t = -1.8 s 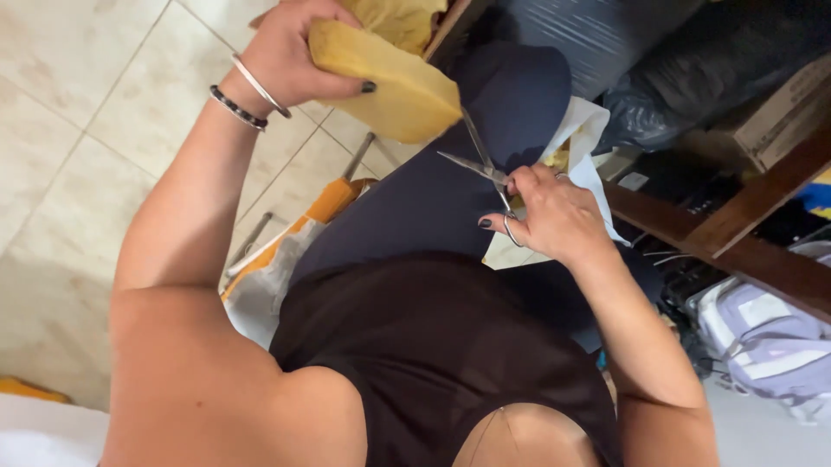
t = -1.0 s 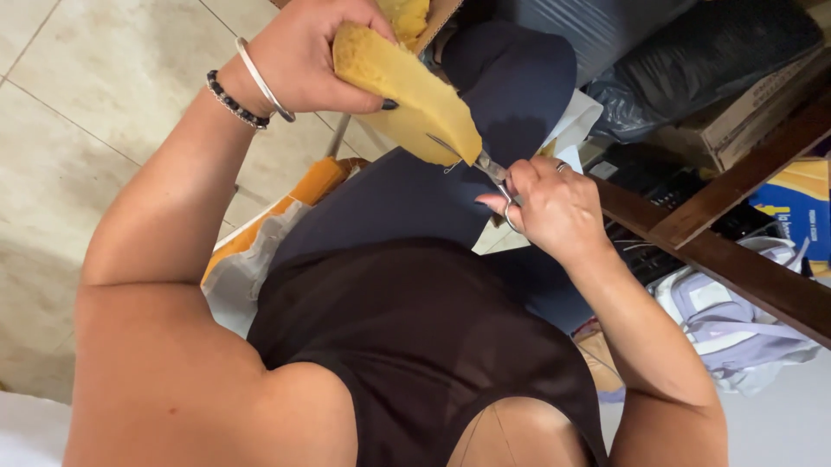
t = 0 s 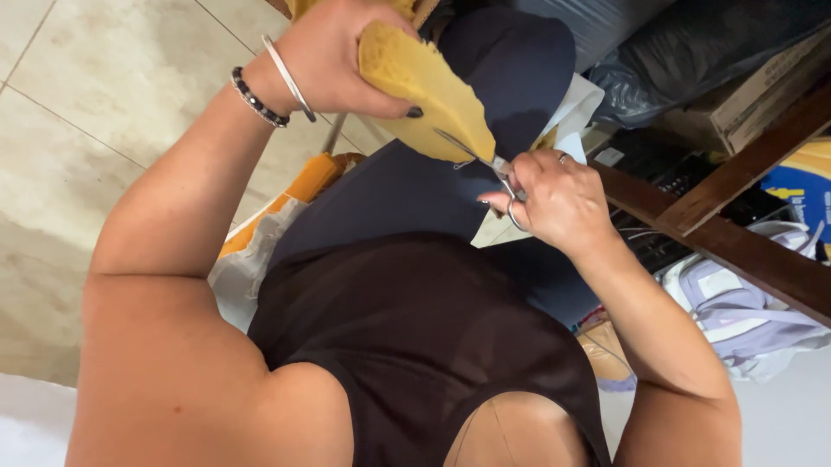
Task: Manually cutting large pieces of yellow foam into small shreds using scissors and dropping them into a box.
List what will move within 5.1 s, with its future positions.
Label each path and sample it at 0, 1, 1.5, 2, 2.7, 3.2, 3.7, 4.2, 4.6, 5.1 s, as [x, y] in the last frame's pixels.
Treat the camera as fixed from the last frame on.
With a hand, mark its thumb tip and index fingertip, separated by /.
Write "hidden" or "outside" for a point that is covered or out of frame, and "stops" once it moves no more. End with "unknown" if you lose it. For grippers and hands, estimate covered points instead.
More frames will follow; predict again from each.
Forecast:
left hand: [413, 111]/[416, 52] [419, 122]/[423, 74] [430, 127]/[437, 86] [428, 128]/[433, 79] [435, 125]/[436, 96] [436, 112]/[436, 81] [434, 119]/[434, 89] [438, 123]/[437, 94] [451, 132]/[454, 106] [450, 129]/[453, 102]
right hand: [481, 201]/[527, 191] [480, 196]/[524, 193] [478, 213]/[519, 170] [483, 207]/[522, 195] [486, 211]/[524, 165] [486, 200]/[527, 188] [475, 194]/[521, 185] [468, 193]/[515, 181] [468, 198]/[512, 160] [470, 201]/[522, 157]

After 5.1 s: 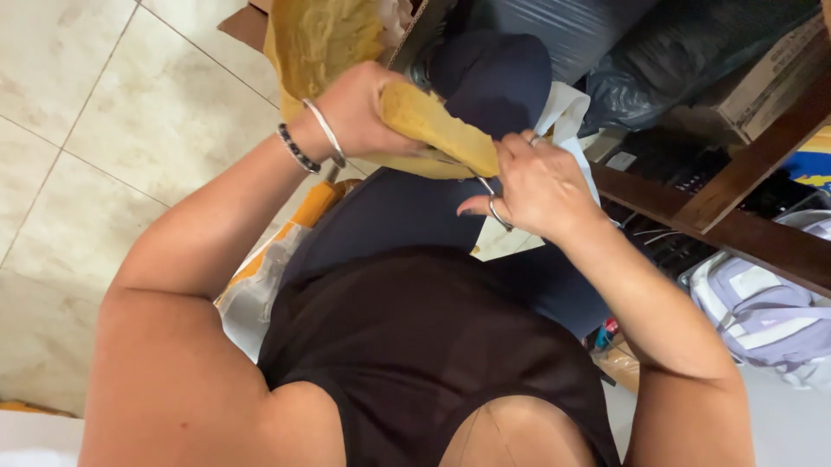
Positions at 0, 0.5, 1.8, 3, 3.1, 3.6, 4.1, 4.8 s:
metal scissors: [482, 180] [491, 169] [479, 185] [504, 200] [496, 205] [599, 136] [385, 59] [417, 21]
large yellow foam sheet: [396, 104] [402, 102] [355, 59] [403, 40] [403, 37] [407, 65] [351, 75] [324, 26]
yellow foam strip: hidden hidden hidden hidden hidden [471, 66] [374, 52] outside
left hand: [427, 146]/[427, 121] [432, 149]/[410, 118] [439, 143]/[422, 140] [450, 134]/[479, 57] [449, 144]/[473, 76] [432, 62]/[459, 46] [320, 49]/[320, 47] outside
right hand: [460, 213]/[506, 167] [474, 206]/[508, 177] [466, 191]/[499, 153] [485, 225]/[533, 174] [477, 235]/[530, 185] [508, 156]/[520, 129] [383, 119]/[396, 106] [382, 69]/[391, 72]

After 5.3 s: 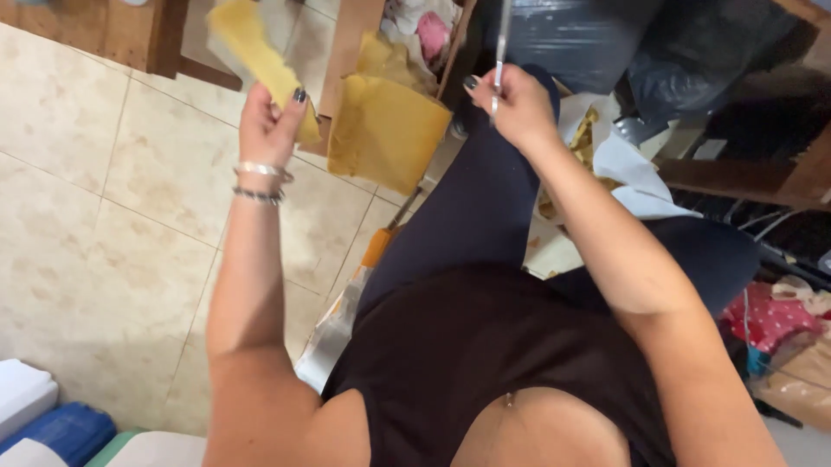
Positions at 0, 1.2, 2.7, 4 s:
metal scissors: [500, 58] [589, 194] [582, 195] [585, 205]
yellow foam strip: [264, 62] [570, 187] [562, 166] [566, 172]
left hand: [299, 94]/[291, 77] [565, 202]/[571, 162] [549, 145]/[562, 152] [547, 160]/[556, 161]
right hand: [478, 86]/[484, 90] [576, 211]/[559, 231] [566, 216]/[566, 247] [578, 218]/[558, 245]

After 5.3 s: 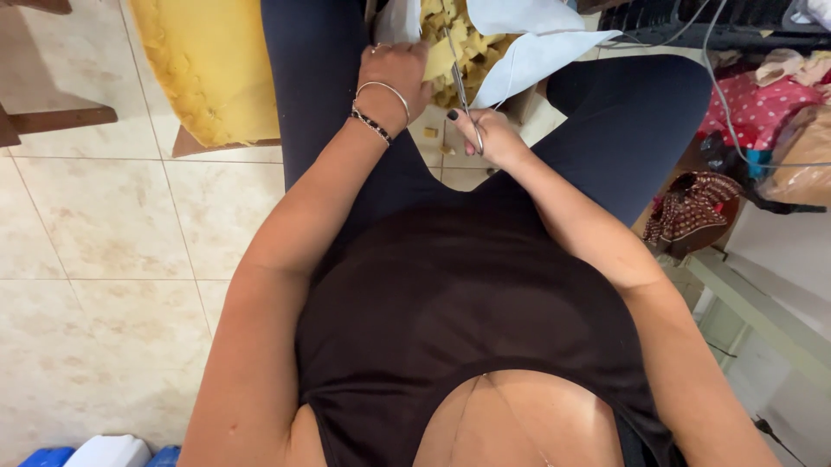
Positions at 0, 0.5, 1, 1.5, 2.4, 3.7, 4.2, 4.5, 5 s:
left hand: [426, 84]/[420, 51] [396, 76]/[437, 46] [400, 72]/[415, 42] [439, 90]/[427, 60] [404, 72]/[430, 49] [418, 70]/[431, 35] [412, 75]/[430, 45] [415, 69]/[434, 30] [416, 67]/[424, 35]
right hand: [452, 109]/[469, 146] [453, 121]/[463, 156] [455, 116]/[472, 151] [451, 110]/[461, 151] [451, 118]/[467, 153] [460, 118]/[465, 155] [454, 115]/[472, 149] [453, 129]/[465, 159] [451, 119]/[471, 149]

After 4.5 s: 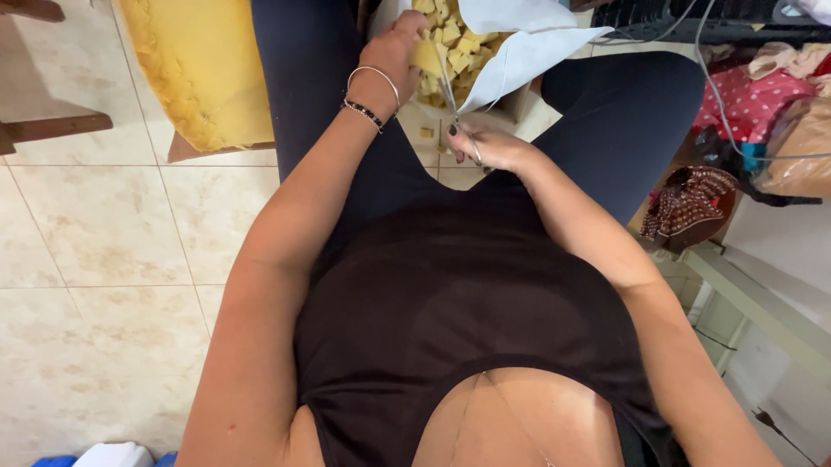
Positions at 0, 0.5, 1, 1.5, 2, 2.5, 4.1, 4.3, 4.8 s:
metal scissors: [449, 93] [446, 84] [446, 89] [453, 94] [446, 83] [443, 92] [473, 61] [445, 50] [342, 83]
large yellow foam sheet: [199, 66] [199, 66] [199, 66] [199, 66] [199, 66] [199, 66] [199, 66] [193, 59] [147, 125]
left hand: [408, 69]/[426, 30] [409, 68]/[416, 35] [434, 81]/[423, 55] [405, 60]/[421, 41] [409, 56]/[417, 48] [413, 50]/[413, 41] outside outside [160, 151]/[120, 113]
right hand: [447, 128]/[460, 158] [445, 119]/[466, 148] [444, 118]/[453, 152] [450, 117]/[459, 154] [442, 116]/[464, 152] [443, 126]/[456, 164] [461, 98]/[462, 119] [433, 99]/[445, 103] [362, 138]/[385, 84]

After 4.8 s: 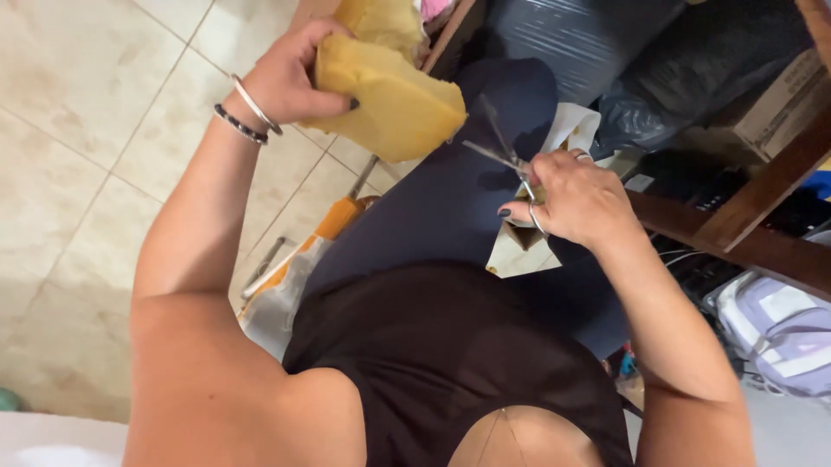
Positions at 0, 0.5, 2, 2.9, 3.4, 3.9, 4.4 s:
metal scissors: [517, 166] [486, 179] [486, 180] [482, 185] [481, 178] [484, 179] [493, 184]
large yellow foam sheet: [387, 88] [380, 123] [392, 128] [394, 128] [393, 125] [391, 119] [397, 128]
left hand: [348, 100]/[350, 50] [371, 158]/[370, 96] [407, 159]/[402, 121] [418, 164]/[410, 131] [418, 162]/[416, 116] [418, 155]/[406, 142] [404, 141]/[415, 114]
right hand: [503, 213]/[544, 191] [481, 233]/[518, 187] [475, 215]/[524, 190] [459, 214]/[504, 174] [468, 204]/[520, 195] [463, 211]/[521, 160] [475, 200]/[535, 191]

